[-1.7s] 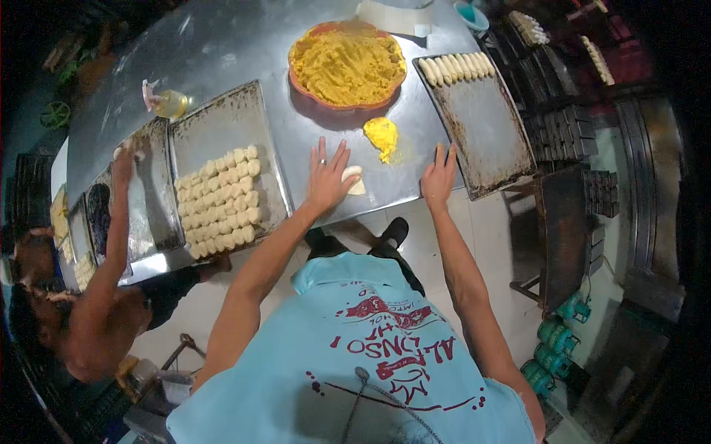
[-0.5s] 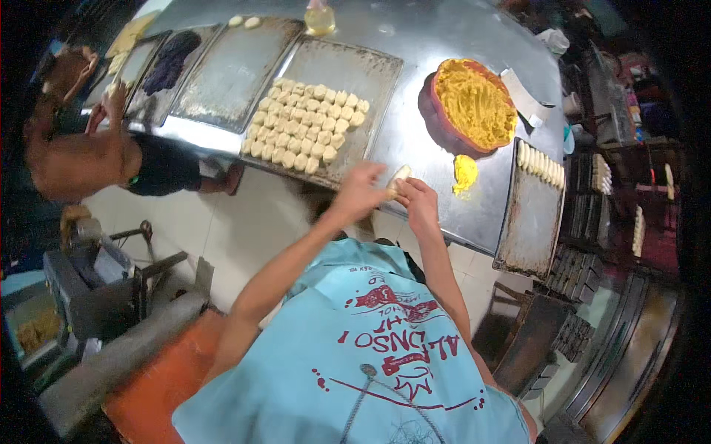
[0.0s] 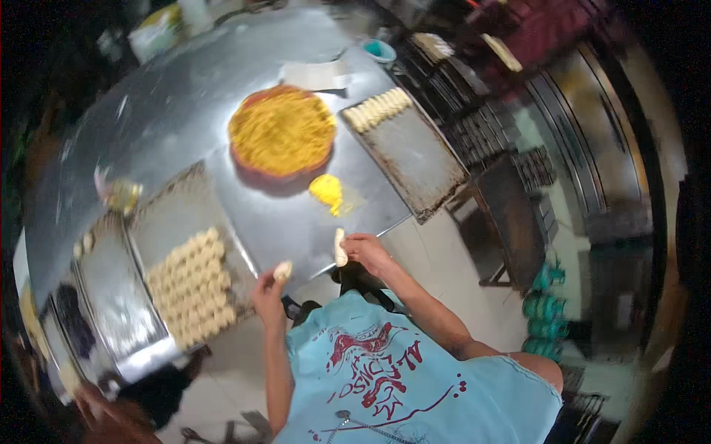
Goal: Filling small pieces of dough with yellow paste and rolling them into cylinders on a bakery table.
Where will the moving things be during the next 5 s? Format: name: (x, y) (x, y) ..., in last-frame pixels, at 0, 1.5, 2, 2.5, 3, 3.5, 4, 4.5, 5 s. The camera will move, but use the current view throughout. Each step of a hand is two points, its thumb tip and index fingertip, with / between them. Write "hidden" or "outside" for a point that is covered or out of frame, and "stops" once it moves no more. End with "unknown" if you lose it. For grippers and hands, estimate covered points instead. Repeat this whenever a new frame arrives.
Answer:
pale dough piece: (340, 248) (415, 98) stops
pale dough piece: (282, 271) (299, 249) (290, 306) (327, 232) (333, 233) stops
left hand: (282, 277)/(281, 269) (299, 253)/(293, 246) (293, 305)/(290, 294) (326, 230)/(322, 224) (326, 235)/(324, 228) stops
right hand: (343, 242)/(342, 240) (361, 206)/(356, 186) (354, 217)/(352, 194) (334, 248)/(328, 227) (342, 247)/(330, 227) (352, 247)/(341, 226) (353, 242)/(338, 222) (348, 223)/(345, 202) (349, 245)/(344, 225)

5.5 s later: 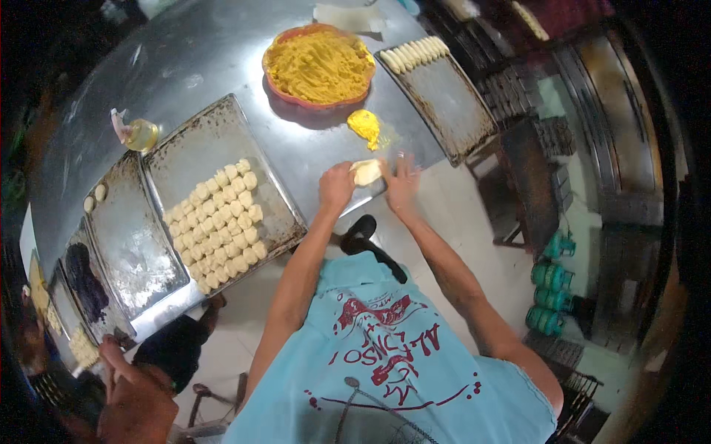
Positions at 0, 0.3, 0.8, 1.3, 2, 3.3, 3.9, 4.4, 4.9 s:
pale dough piece: (367, 172) (359, 171) (366, 170) (350, 172) (345, 168) (357, 173) (366, 179) (356, 173) (358, 173)
left hand: (355, 172)/(352, 167) (348, 169)/(347, 168) (337, 178)/(331, 173) (337, 163)/(334, 160) (325, 159)/(325, 156) (351, 182)/(348, 173) (350, 179)/(342, 160) (354, 171)/(341, 150) (357, 183)/(348, 162)
right hand: (377, 185)/(373, 167) (369, 179)/(369, 158) (376, 131)/(361, 108) (359, 107)/(348, 95) (370, 186)/(355, 175) (376, 204)/(363, 179) (384, 198)/(365, 180) (407, 145)/(409, 129) (404, 148)/(404, 132)

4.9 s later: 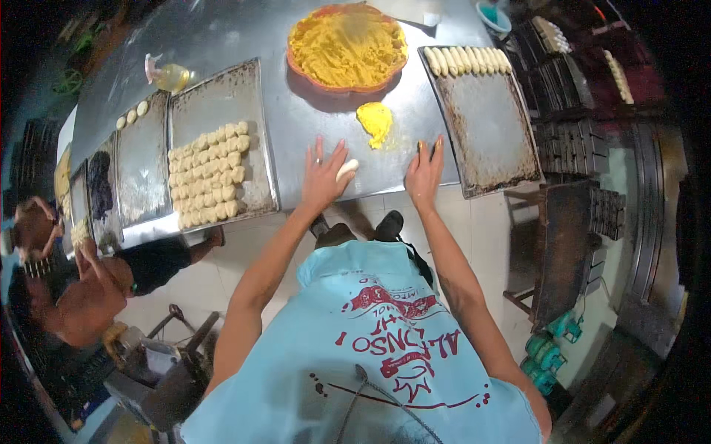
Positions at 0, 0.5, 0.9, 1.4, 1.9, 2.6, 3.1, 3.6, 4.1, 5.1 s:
pale dough piece: (348, 169) (362, 187) (328, 181) (456, 89) (440, 89) stops
pale dough piece: (238, 174) (238, 174) (240, 170) (322, 182) (331, 180) (295, 204) (361, 165) (364, 170) (354, 170) (361, 178)
left hand: (353, 179)/(349, 155) (363, 198)/(357, 176) (252, 178)/(250, 166) (318, 183)/(319, 178) (323, 183)/(323, 178) (299, 205)/(299, 194) (361, 163)/(362, 159) (353, 167)/(352, 160) (343, 164)/(342, 161) (353, 165)/(351, 164)
right hand: (417, 158)/(423, 141) (391, 180)/(393, 172) (341, 174)/(338, 175) (456, 97)/(459, 97) (436, 97)/(444, 93) (395, 158)/(398, 135) (374, 185)/(374, 162) (368, 186)/(375, 165) (370, 187)/(377, 165) (359, 71)/(343, 61)

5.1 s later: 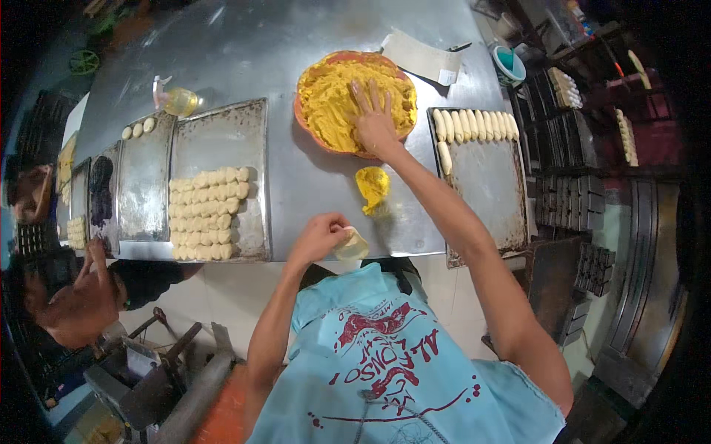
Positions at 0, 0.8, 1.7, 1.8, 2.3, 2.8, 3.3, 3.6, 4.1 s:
pale dough piece: (351, 244) (330, 221) (331, 222) (330, 220) (343, 239) (340, 233) stops
left hand: (345, 228)/(344, 225) (326, 202)/(328, 200) (323, 201)/(324, 196) (324, 200)/(325, 195) (344, 236)/(343, 225) (333, 225)/(335, 205) (338, 228)/(340, 203) (340, 230)/(341, 208) (337, 234)/(332, 209)
right hand: (364, 127)/(349, 114) (346, 253)/(340, 235) (349, 215)/(338, 192) (344, 244)/(335, 223) (363, 265)/(351, 241) (367, 249)/(364, 228) (345, 266)/(341, 239) (368, 271)/(363, 250) (398, 266)/(392, 248)

